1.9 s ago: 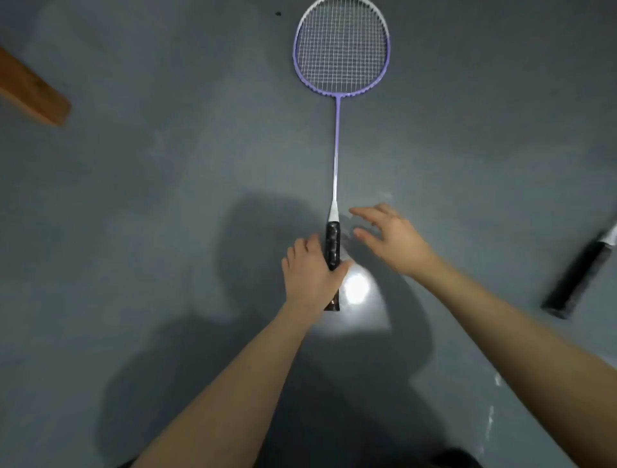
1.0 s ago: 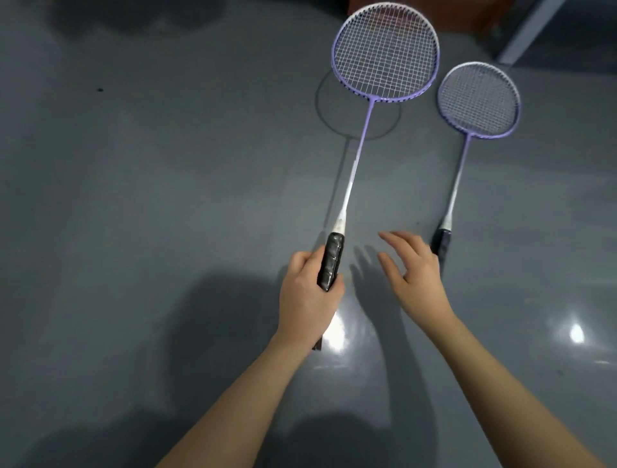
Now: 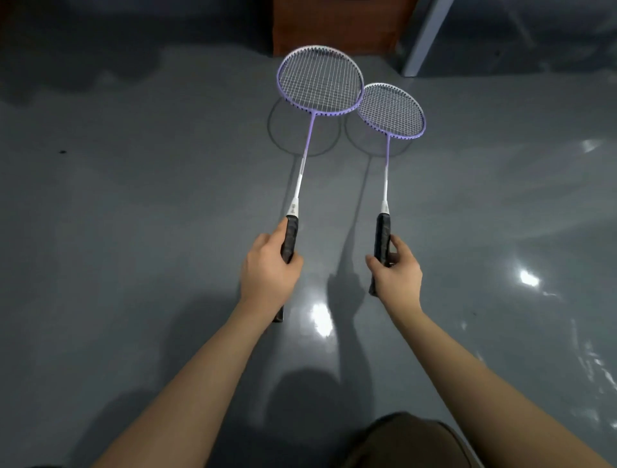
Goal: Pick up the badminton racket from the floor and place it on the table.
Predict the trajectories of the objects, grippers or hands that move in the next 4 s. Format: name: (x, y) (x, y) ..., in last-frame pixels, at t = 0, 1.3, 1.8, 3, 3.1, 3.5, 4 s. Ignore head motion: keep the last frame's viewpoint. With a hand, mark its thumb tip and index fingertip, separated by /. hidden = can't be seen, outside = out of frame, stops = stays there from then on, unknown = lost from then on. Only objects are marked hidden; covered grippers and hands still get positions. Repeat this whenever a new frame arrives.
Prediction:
purple and white badminton racket: (305, 159) hidden hidden outside outside outside outside
purple and white badminton racket: (387, 172) hidden hidden hidden hidden outside outside

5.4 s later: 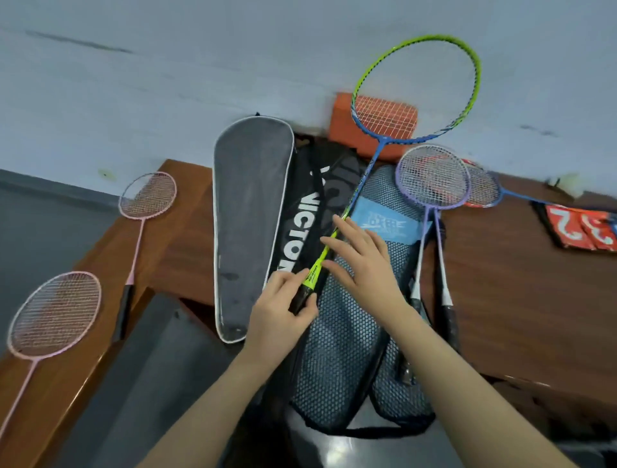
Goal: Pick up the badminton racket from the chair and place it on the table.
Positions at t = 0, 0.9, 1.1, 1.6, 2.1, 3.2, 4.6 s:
green and blue badminton racket: (359, 188) (468, 208) (459, 213) (463, 226) (454, 237) (441, 250) (441, 250)
red and blue badminton racket: (538, 201) (538, 201) (538, 201) (538, 201) (538, 201) (562, 213) (510, 242)
left hand: (312, 297)/(309, 270) (470, 275)/(461, 252) (462, 284)/(454, 264) (495, 300)/(478, 275) (484, 263)/(468, 244) (473, 215)/(469, 204) (460, 292)/(449, 276)
right hand: (323, 261)/(325, 241) (466, 253)/(461, 244) (463, 257)/(454, 251) (487, 268)/(482, 263) (507, 234)/(497, 229) (526, 208)/(516, 201) (488, 220)/(483, 217)

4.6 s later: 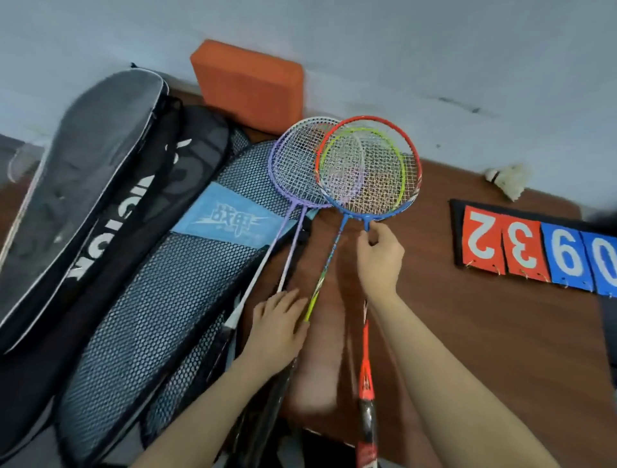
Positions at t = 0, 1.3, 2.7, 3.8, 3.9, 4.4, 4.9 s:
red and blue badminton racket: (366, 270) (345, 270) stops
left hand: (307, 321)/(308, 297) outside outside outside outside outside outside
right hand: (368, 230)/(367, 225) outside outside outside outside outside outside

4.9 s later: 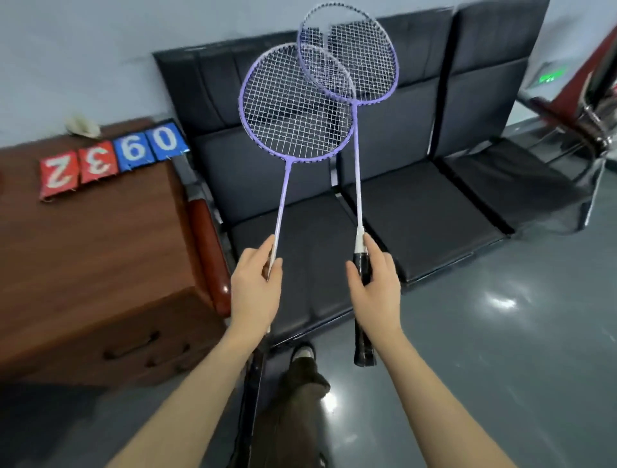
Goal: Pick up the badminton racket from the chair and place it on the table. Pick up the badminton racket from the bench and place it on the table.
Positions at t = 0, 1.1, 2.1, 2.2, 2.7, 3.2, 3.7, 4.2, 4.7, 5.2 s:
purple and white badminton racket: (281, 207) outside outside outside outside outside outside outside hidden hidden
purple and white badminton racket: (358, 159) outside outside outside outside outside outside outside hidden hidden
left hand: (278, 258)/(274, 232) outside outside outside outside outside outside outside outside outside
right hand: (349, 263)/(364, 231) outside outside outside outside outside outside outside outside outside

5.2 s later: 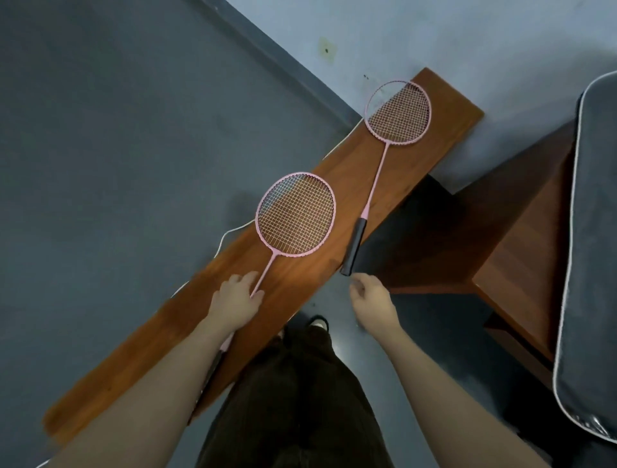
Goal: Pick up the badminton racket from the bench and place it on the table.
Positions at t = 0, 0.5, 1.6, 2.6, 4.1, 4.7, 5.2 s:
pink badminton racket: (258, 284) (262, 281) (313, 215) outside outside outside outside
pink badminton racket: (378, 174) (376, 174) (483, 115) hidden outside outside outside
left hand: (261, 287)/(254, 270) (281, 275)/(274, 248) (340, 187)/(348, 156) outside outside outside outside
right hand: (352, 286)/(351, 274) (339, 252)/(359, 234) (412, 260)/(449, 226) outside outside outside outside

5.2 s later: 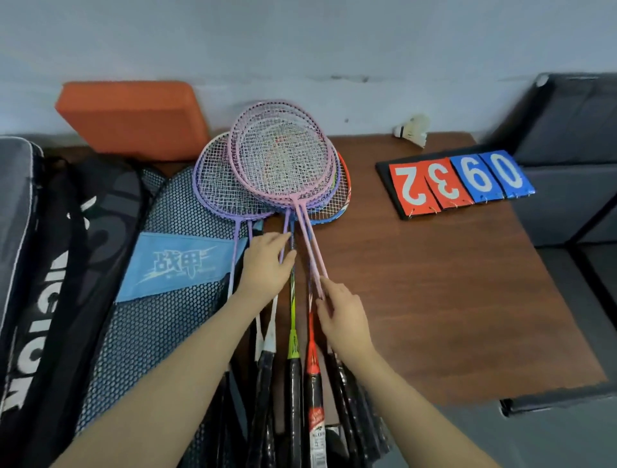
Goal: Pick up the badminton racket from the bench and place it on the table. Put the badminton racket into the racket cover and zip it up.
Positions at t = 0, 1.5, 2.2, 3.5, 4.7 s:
pink badminton racket: (315, 246) (332, 239) (332, 239) (332, 239) (324, 246)
gray racket cover with white piping: (16, 241) (2, 314) outside (92, 289) (192, 306)
left hand: (292, 249)/(286, 231) outside outside outside (218, 328)/(209, 301)
right hand: (321, 299)/(316, 279) outside outside (17, 369)/outside (321, 308)/(325, 298)

